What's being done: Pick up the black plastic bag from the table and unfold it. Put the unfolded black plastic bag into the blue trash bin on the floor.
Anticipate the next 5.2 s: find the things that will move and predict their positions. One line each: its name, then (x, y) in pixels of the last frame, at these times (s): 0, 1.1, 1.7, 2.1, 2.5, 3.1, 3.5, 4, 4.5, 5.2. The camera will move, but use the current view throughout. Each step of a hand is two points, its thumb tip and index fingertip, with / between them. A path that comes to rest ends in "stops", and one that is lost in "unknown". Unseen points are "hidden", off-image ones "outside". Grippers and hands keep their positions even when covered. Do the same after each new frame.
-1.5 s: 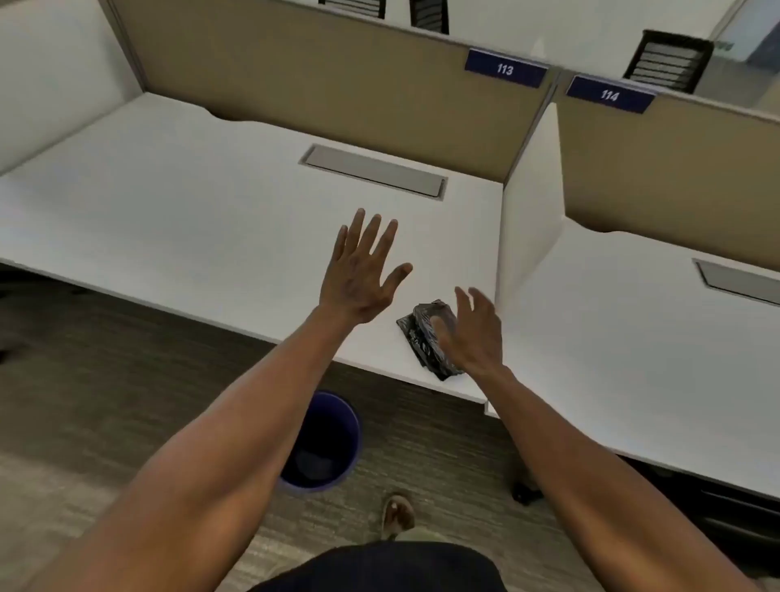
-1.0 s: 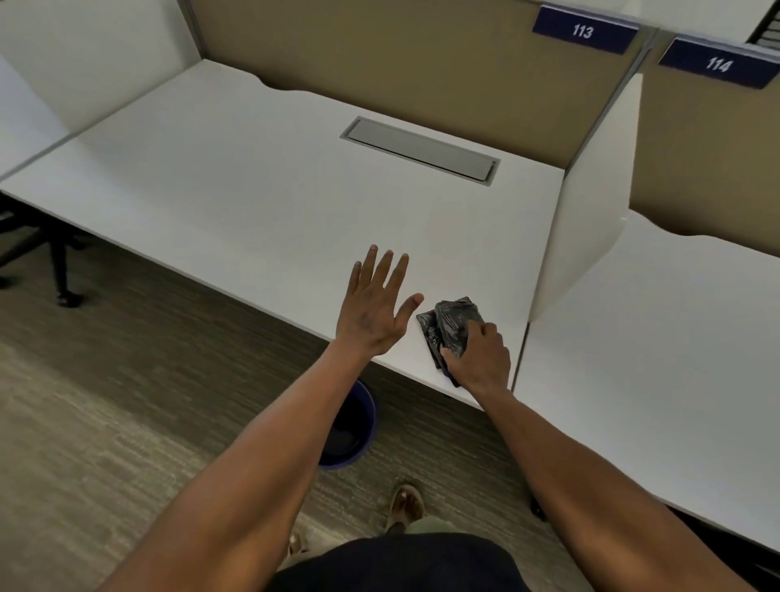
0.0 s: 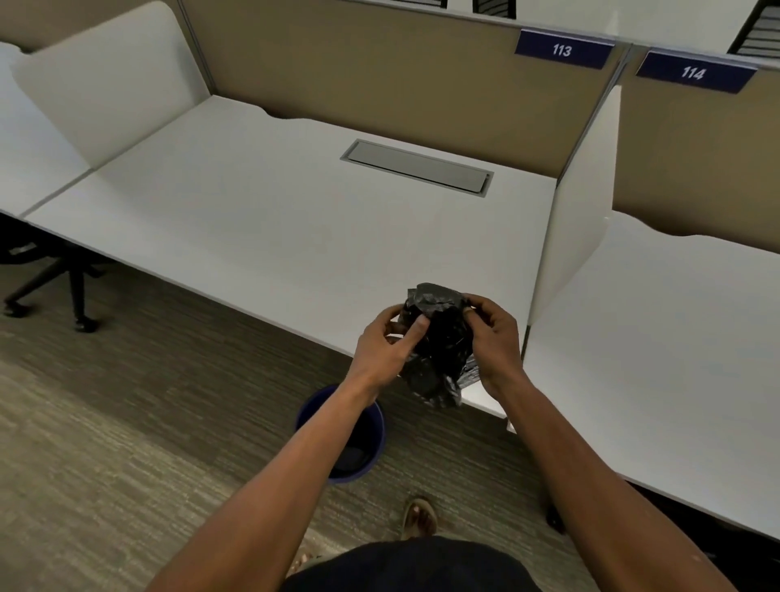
black plastic trash bag: (436, 339) (323, 349) (241, 381) (245, 399) (219, 427) (237, 431) (88, 316) (240, 460) (233, 480) (291, 430)
left hand: (426, 315)/(415, 311) (206, 407)/(224, 377) (249, 355)/(230, 298) (214, 372)/(222, 354) (230, 418)/(240, 400) (157, 410)/(173, 396) (25, 323)/(23, 321) (154, 441)/(160, 422) (149, 413)/(159, 415) (193, 387)/(210, 403)
right hand: (465, 310)/(456, 298) (421, 304)/(411, 287) (283, 352)/(271, 349) (312, 344)/(283, 358) (238, 398)/(250, 361) (319, 409)/(317, 416) (252, 337)/(238, 309) (338, 460)/(318, 453) (340, 416)/(346, 415) (392, 407)/(381, 408)

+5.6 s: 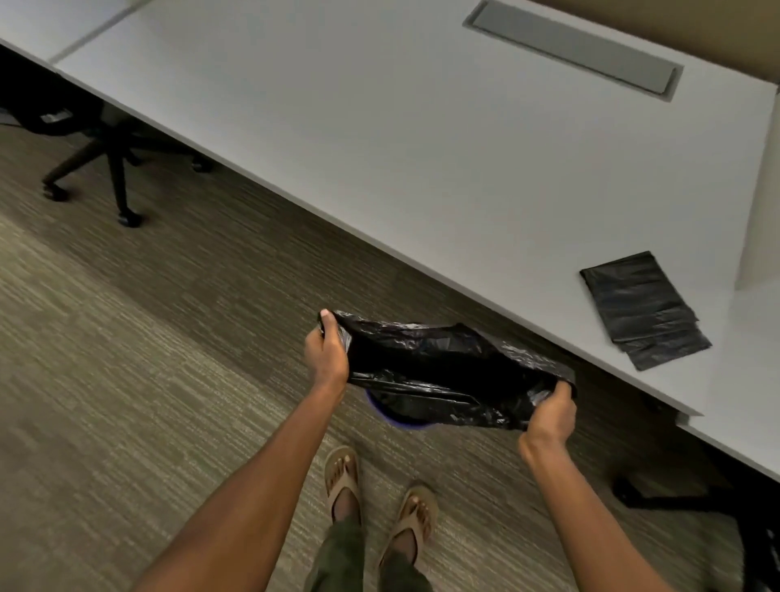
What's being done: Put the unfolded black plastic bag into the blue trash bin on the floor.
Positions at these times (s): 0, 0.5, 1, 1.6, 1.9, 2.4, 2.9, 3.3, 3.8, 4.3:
black plastic trash bag: (441, 375) (414, 395) (419, 393) (410, 361) (415, 348) (415, 352) (414, 351) (414, 350) (415, 347) (407, 361)
left hand: (325, 313)/(344, 339) (329, 356)/(338, 382) (355, 353)/(357, 362) (348, 341)/(358, 337) (360, 334)/(365, 333) (371, 341)/(374, 335) (364, 336)/(369, 327) (367, 339)/(369, 325) (401, 349)/(401, 326) (385, 381)/(390, 333)
right hand: (554, 380)/(538, 377) (489, 419)/(482, 426) (484, 384)/(476, 375) (466, 375)/(454, 363) (468, 353)/(465, 331) (449, 339)/(461, 348) (451, 334)/(458, 354) (447, 334)/(451, 353) (438, 336)/(449, 324) (413, 352)/(422, 319)

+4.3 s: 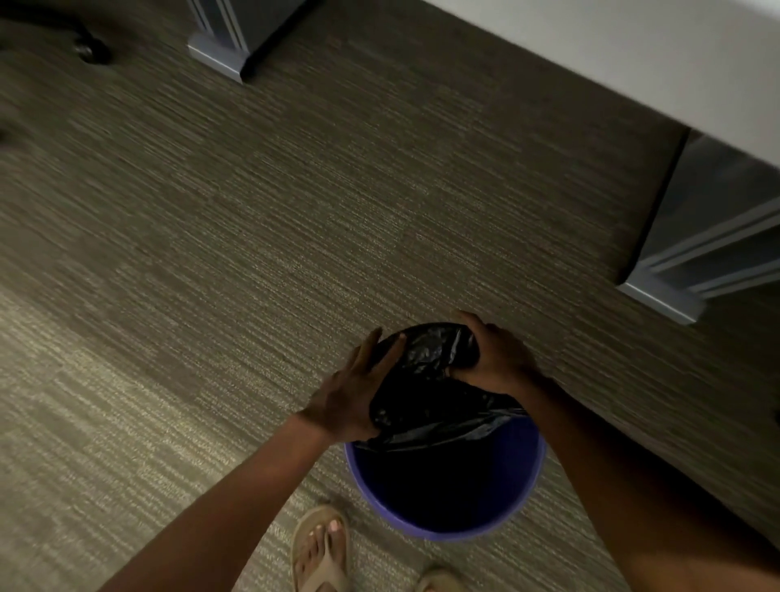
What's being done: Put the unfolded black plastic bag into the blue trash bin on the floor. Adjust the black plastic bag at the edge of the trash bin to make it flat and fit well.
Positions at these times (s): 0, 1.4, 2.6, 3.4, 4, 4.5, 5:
black plastic trash bag: (433, 391) (447, 423) (449, 419) (443, 420) (447, 418) (448, 416) (448, 410)
blue round trash bin: (445, 449) (445, 449) (445, 449) (445, 449) (445, 449) (445, 449) (467, 466)
left hand: (389, 430)/(401, 337) (365, 551)/(386, 526) (370, 414)/(370, 418) (374, 443)/(349, 402) (376, 414)/(344, 366) (361, 412)/(320, 396) (364, 448)/(356, 438)
right hand: (444, 372)/(457, 309) (556, 581)/(514, 522) (545, 432)/(525, 429) (456, 392)/(456, 401) (503, 384)/(543, 336) (560, 439)/(575, 433) (520, 477)/(512, 467)

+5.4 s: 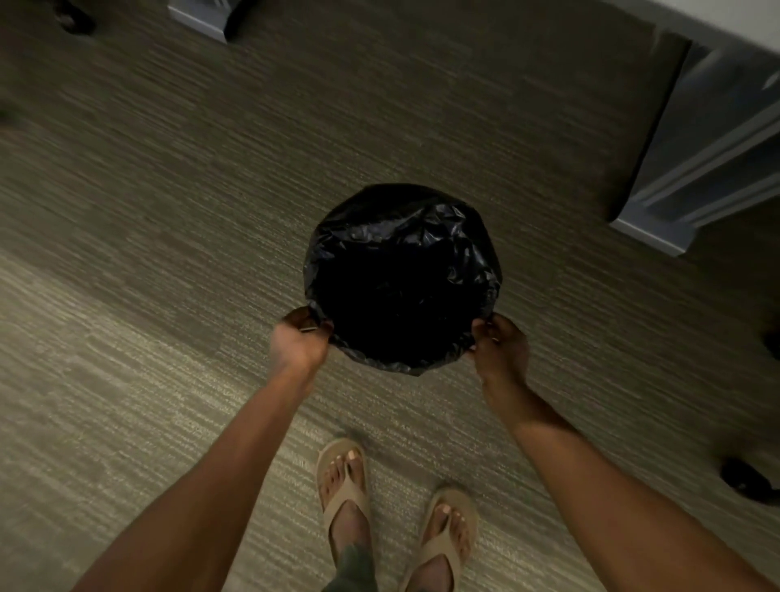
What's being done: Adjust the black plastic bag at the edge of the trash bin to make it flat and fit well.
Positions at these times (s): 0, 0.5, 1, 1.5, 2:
black plastic trash bag: (402, 278) (347, 191) (343, 195) stops
blue round trash bin: (402, 284) (346, 198) (343, 201) stops
left hand: (329, 327)/(329, 318) (276, 245)/(282, 236) (278, 235)/(278, 237) (272, 225)/(284, 225) (290, 227)/(262, 210)
right hand: (473, 322)/(470, 316) (416, 232)/(418, 232) (406, 227)/(407, 229) (410, 218)/(401, 228) (400, 217)/(418, 206)

